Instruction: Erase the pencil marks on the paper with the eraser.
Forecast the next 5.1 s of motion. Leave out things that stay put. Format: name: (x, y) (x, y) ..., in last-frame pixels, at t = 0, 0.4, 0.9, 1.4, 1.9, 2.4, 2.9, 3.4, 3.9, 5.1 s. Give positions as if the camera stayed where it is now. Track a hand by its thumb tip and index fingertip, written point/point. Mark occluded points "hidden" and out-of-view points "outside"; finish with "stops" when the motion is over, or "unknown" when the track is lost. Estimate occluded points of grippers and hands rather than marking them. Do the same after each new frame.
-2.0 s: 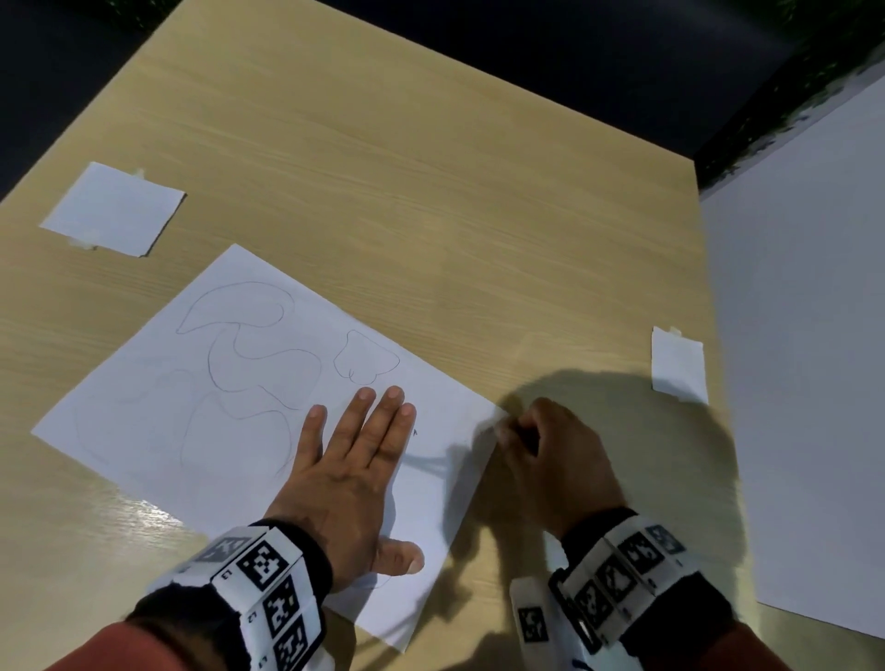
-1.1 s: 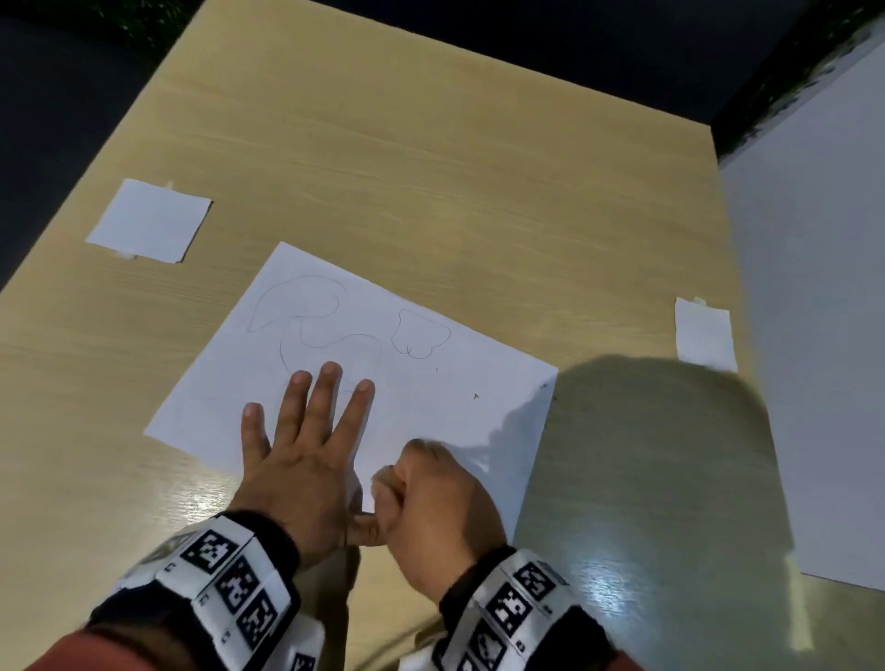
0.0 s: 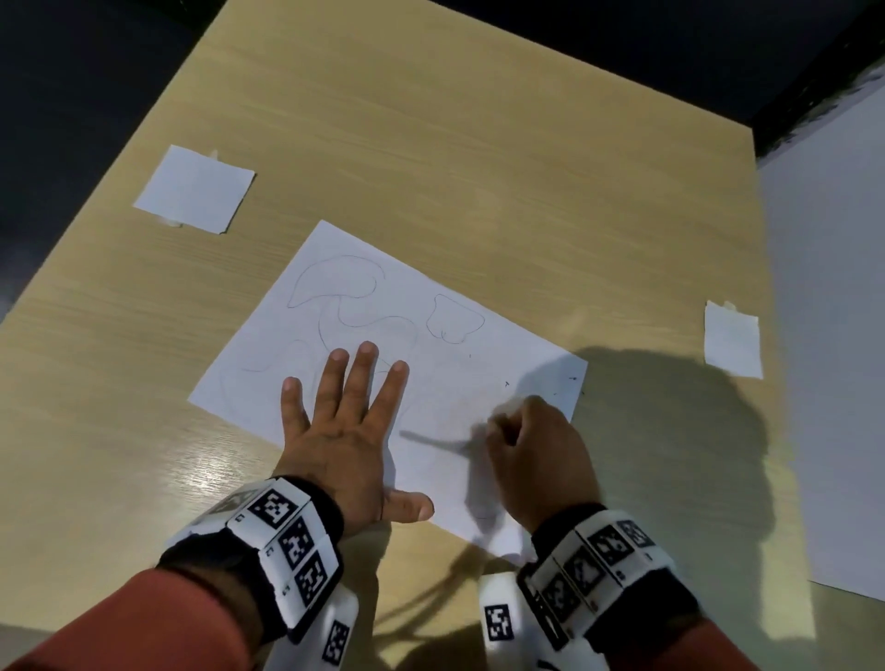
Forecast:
white paper sheet with pencil drawings: (405, 378) (405, 378) (405, 378) (405, 378) (405, 378) (405, 378) (405, 378) (418, 372) (467, 362) (468, 361)
small eraser: (496, 418) (470, 423) (435, 435) (403, 449) (462, 432) (497, 419) (483, 433) (508, 463) (476, 487) (484, 456)
left hand: (433, 510)/(394, 362) (433, 509)/(394, 361) (426, 497)/(393, 359) (424, 495)/(392, 361) (432, 506)/(396, 360) (435, 509)/(394, 359) (437, 511)/(397, 357) (429, 490)/(405, 334) (450, 538)/(426, 387) (441, 552)/(425, 399)
right hand: (488, 408)/(504, 435) (474, 409)/(485, 434) (431, 430)/(449, 455) (404, 451)/(418, 468) (455, 428)/(474, 445) (494, 409)/(508, 434) (474, 427)/(493, 449) (503, 453)/(520, 468) (468, 485)/(482, 505) (477, 457)/(491, 472)

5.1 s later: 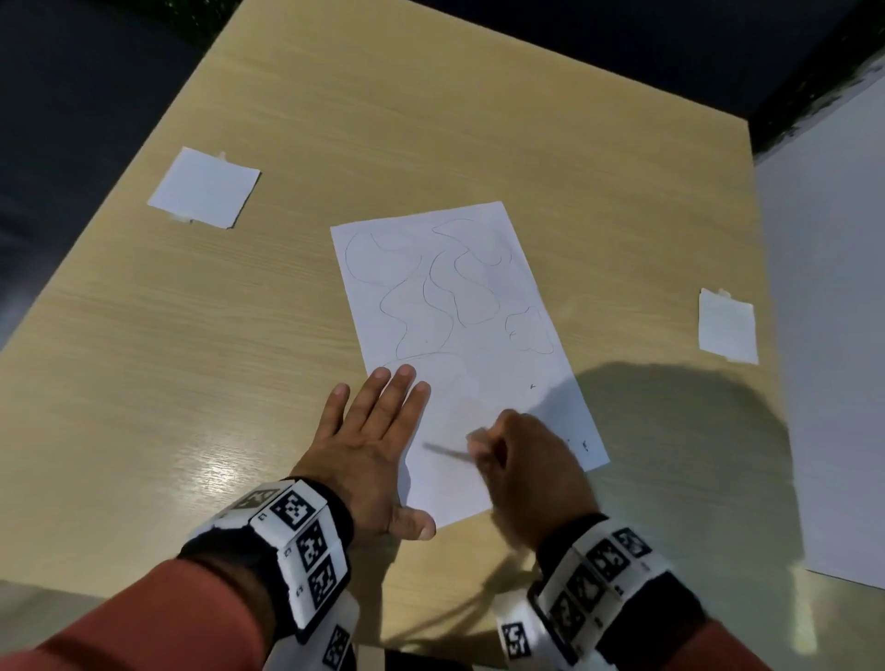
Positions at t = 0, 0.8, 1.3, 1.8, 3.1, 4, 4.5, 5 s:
white paper sheet with pencil drawings: (462, 346) (408, 335) (390, 355) stops
small eraser: (478, 437) (522, 404) (437, 427) (473, 407) (431, 402) (429, 391) (474, 382) (514, 381)
left hand: (437, 528)/(420, 382) (433, 462)/(417, 427) (447, 455)/(428, 337) (462, 466)/(428, 339) (449, 457)/(413, 334) (452, 455)/(422, 330) stops
right hand: (472, 438)/(485, 452) (524, 408)/(529, 414) (437, 427)/(443, 430) (470, 405)/(477, 422) (434, 409)/(435, 412) (433, 388)/(438, 397) (474, 377)/(484, 391) (510, 374)/(520, 393)

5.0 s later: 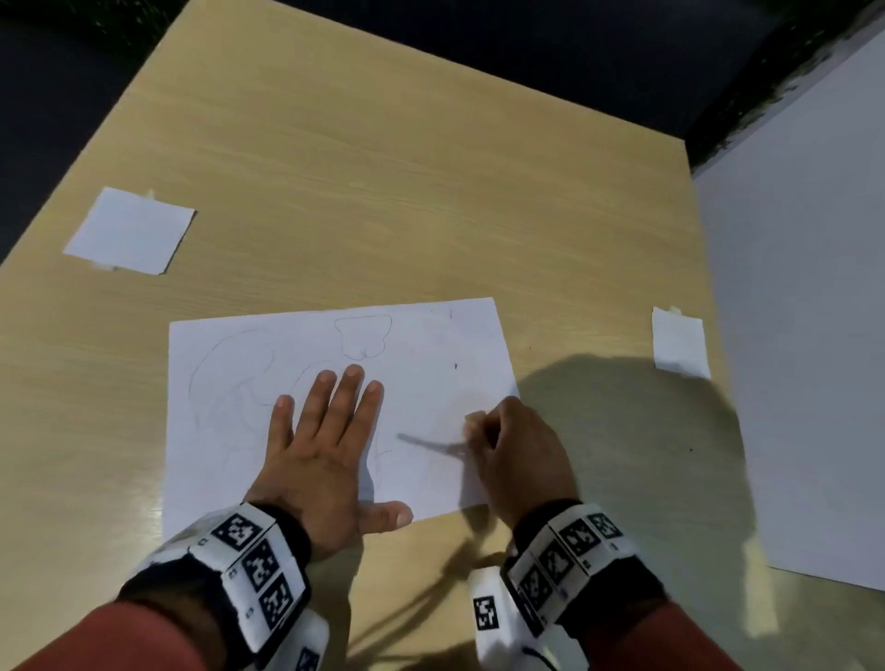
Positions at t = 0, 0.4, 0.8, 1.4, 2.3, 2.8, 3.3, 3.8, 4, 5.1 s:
small eraser: (476, 418) (447, 423) (435, 432) (326, 476) (416, 477) (470, 414) (440, 385) (383, 383) (405, 356) (448, 421)
left hand: (417, 510)/(370, 375) (351, 506)/(286, 355) (352, 535)/(288, 361) (341, 516)/(278, 360) (358, 528)/(286, 363) (355, 532)/(288, 364) (354, 532)/(284, 362) (353, 529)/(284, 361) (353, 528)/(284, 360) (356, 537)/(293, 365)
right hand: (471, 411)/(482, 430) (440, 413)/(454, 431) (430, 420)/(444, 439) (323, 478)/(335, 494) (413, 473)/(428, 494) (466, 413)/(480, 428) (445, 377)/(455, 397) (378, 382)/(390, 397) (404, 350)/(419, 366) (442, 419)/(459, 436)

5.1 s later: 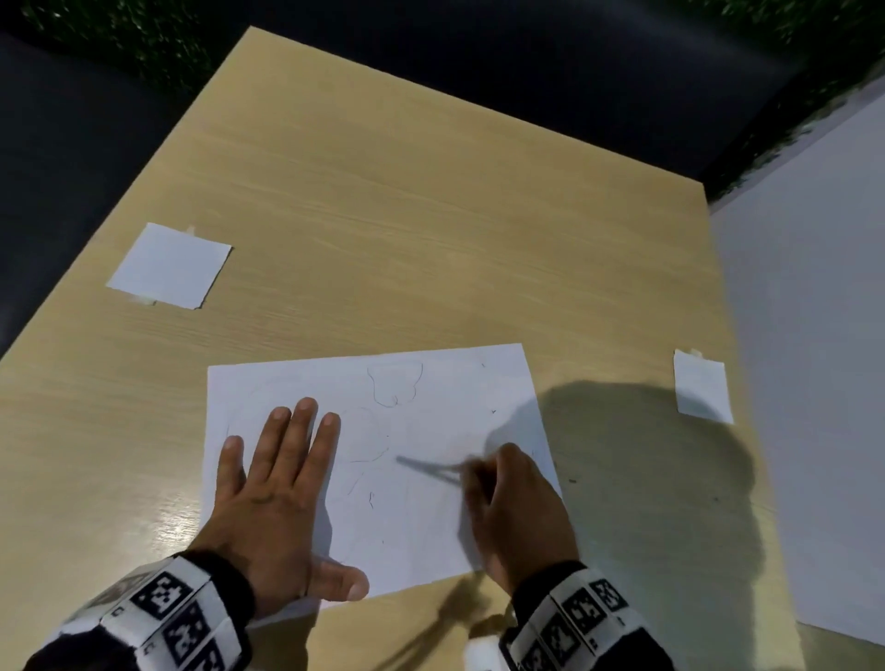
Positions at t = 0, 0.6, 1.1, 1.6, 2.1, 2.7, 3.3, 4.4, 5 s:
white paper sheet with pencil drawings: (376, 458) (409, 528) (414, 527) (414, 527) (414, 527) (414, 527) (414, 527) (432, 502) (438, 495)
small eraser: (473, 463) (446, 484) (440, 451) (379, 458) (444, 429) (388, 430) (474, 413) (498, 410) (464, 430)
left hand: (383, 584)/(325, 403) (416, 553)/(361, 437) (425, 560)/(372, 407) (418, 552)/(371, 400) (408, 547)/(355, 401) (408, 564)/(354, 432) (406, 571)/(352, 436) (366, 561)/(344, 433) (372, 596)/(334, 451)
right hand: (467, 461)/(484, 479) (436, 487)/(449, 507) (439, 447)/(451, 455) (370, 463)/(385, 474) (437, 426)/(448, 445) (389, 419)/(403, 439) (477, 405)/(488, 424) (499, 407)/(508, 422) (469, 421)/(477, 440)

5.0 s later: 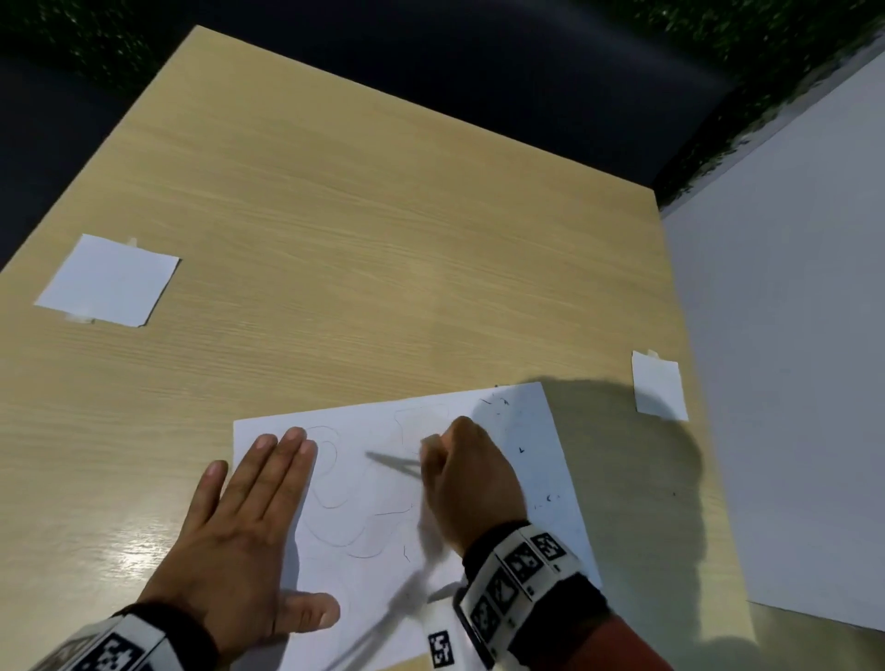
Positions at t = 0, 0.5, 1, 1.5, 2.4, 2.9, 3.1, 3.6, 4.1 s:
white paper sheet with pencil drawings: (402, 516) (402, 516) (402, 516) (402, 516) (402, 516) (402, 516) (402, 516) (402, 516) (409, 486)
small eraser: (430, 441) (427, 441) (315, 490) (383, 455) (429, 493) (432, 483) (373, 510) (440, 487) (432, 483)
left hand: (338, 619)/(297, 469) (341, 623)/(301, 465) (343, 624)/(301, 466) (342, 626)/(303, 464) (346, 614)/(303, 456) (349, 613)/(300, 465) (347, 608)/(298, 460) (347, 609)/(298, 465) (359, 593)/(293, 476)
right hand: (435, 432)/(444, 450) (423, 433)/(436, 453) (312, 496)/(325, 508) (382, 454)/(394, 475) (427, 484)/(449, 507) (422, 480)/(438, 500) (369, 505)/(379, 521) (439, 480)/(458, 504) (433, 472)/(449, 489)

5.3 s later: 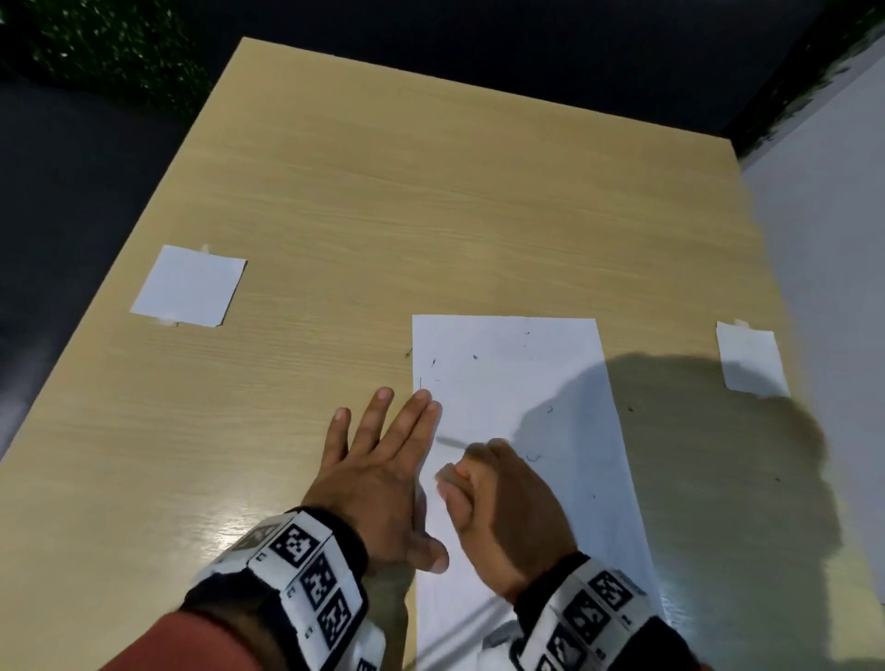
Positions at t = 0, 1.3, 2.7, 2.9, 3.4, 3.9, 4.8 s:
white paper sheet with pencil drawings: (526, 484) (526, 484) (510, 455) (512, 461) (422, 481) stops
small eraser: (447, 475) (454, 498) (495, 535) (527, 541) (460, 451) (494, 393) (505, 394)
left hand: (448, 552)/(427, 395) (452, 559)/(429, 399) (459, 497)/(417, 459) (454, 500)/(468, 397) (459, 534)/(403, 375) (460, 535)/(385, 390) (455, 538)/(381, 389)
right hand: (450, 477)/(452, 488) (454, 496)/(460, 516) (497, 558)/(512, 558) (528, 548)/(533, 549) (453, 447)/(466, 460) (500, 386)/(509, 406) (513, 380)/(521, 398)

